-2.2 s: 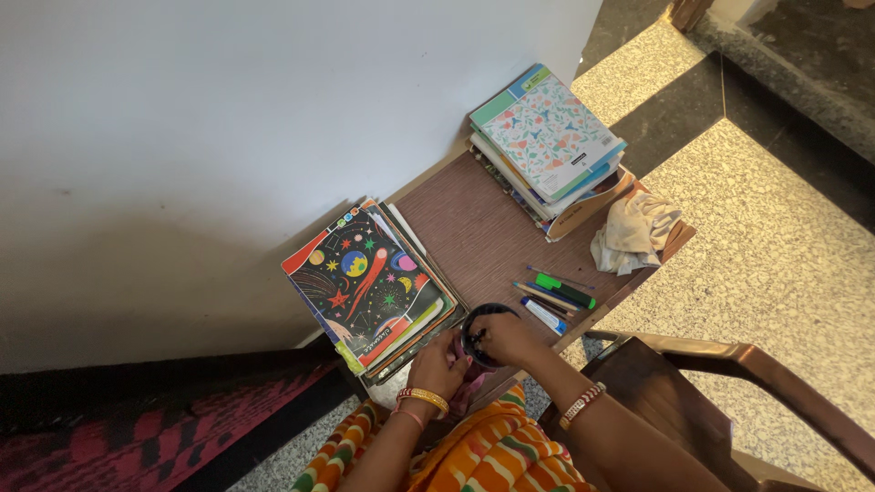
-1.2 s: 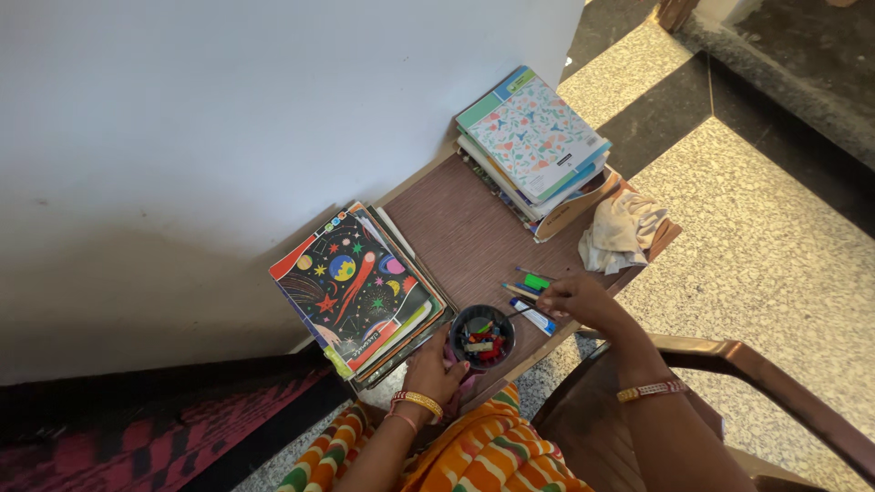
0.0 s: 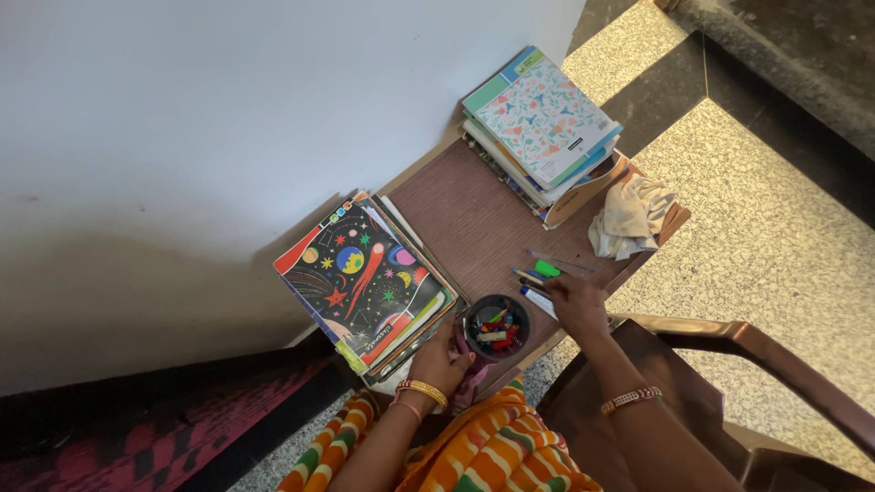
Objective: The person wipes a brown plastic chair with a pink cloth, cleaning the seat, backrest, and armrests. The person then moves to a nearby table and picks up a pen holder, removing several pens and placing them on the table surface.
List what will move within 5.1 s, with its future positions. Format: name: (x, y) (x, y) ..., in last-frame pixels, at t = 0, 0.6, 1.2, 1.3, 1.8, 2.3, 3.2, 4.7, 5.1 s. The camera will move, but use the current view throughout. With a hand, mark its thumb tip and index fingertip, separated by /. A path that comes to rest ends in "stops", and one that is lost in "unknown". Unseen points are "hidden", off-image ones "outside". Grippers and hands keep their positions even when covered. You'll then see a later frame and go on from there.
small beige lead case: hidden hidden hidden hidden hidden hidden (557, 288) (556, 261) (550, 274)
right hand: (551, 290)/(545, 284) (521, 331)/(518, 325) (514, 329)/(516, 325) (515, 327)/(517, 325) (505, 324)/(515, 319) (561, 288)/(567, 284) (576, 298)/(574, 283) (584, 261)/(575, 244) (565, 260)/(566, 246)

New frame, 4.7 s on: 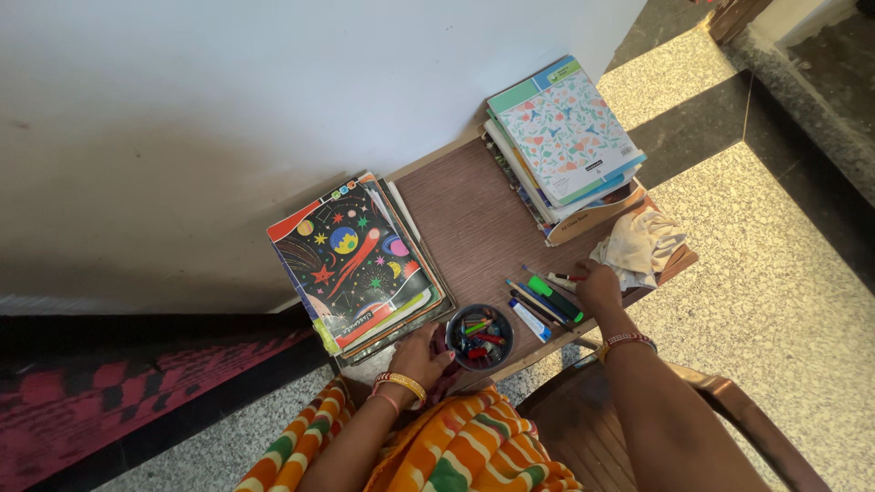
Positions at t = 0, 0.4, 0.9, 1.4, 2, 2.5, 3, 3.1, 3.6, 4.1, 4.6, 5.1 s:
red marker cap: hidden hidden hidden hidden hidden (481, 332) (395, 278) (379, 276) (370, 282) (367, 271) (365, 285) (365, 285)
left hand: (451, 356)/(437, 324) (454, 361)/(442, 325) (455, 369)/(452, 326) (455, 368)/(461, 322) (461, 349)/(467, 318) (473, 348)/(481, 319) (385, 290)/(387, 279) (371, 291)/(373, 280) (360, 294)/(351, 283) (374, 304)/(369, 284) (408, 325)/(408, 305) (461, 338)/(463, 327)
right hand: (583, 282)/(577, 265) (565, 280)/(568, 266) (508, 345)/(512, 330) (512, 345)/(518, 335) (507, 342)/(508, 334) (496, 343)/(503, 334) (513, 345)/(520, 333) (513, 349)/(519, 338) (497, 346)/(500, 333) (463, 347)/(456, 342) (482, 336)/(473, 325) (491, 336)/(483, 321)

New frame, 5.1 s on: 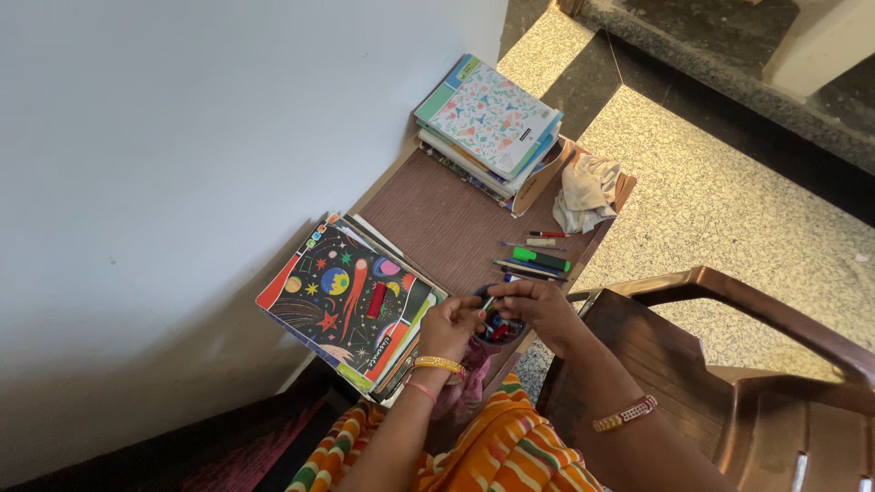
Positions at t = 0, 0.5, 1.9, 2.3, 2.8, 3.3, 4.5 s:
small dark blue pen piece: (488, 303) (476, 274) hidden hidden hidden hidden hidden
light blue pen cap: hidden hidden hidden hidden (479, 350) (491, 345) (464, 305)
left hand: (482, 314)/(479, 303) (461, 284)/(467, 277) (467, 290)/(461, 282) (434, 324)/(430, 314) (458, 355)/(456, 341) (479, 360)/(477, 354) (447, 295)/(448, 299)
right hand: (507, 300)/(495, 291) (558, 302)/(548, 297) (508, 321)/(496, 312) (490, 325)/(490, 325) (492, 344)/(482, 334) (525, 360)/(514, 343) (552, 330)/(541, 328)

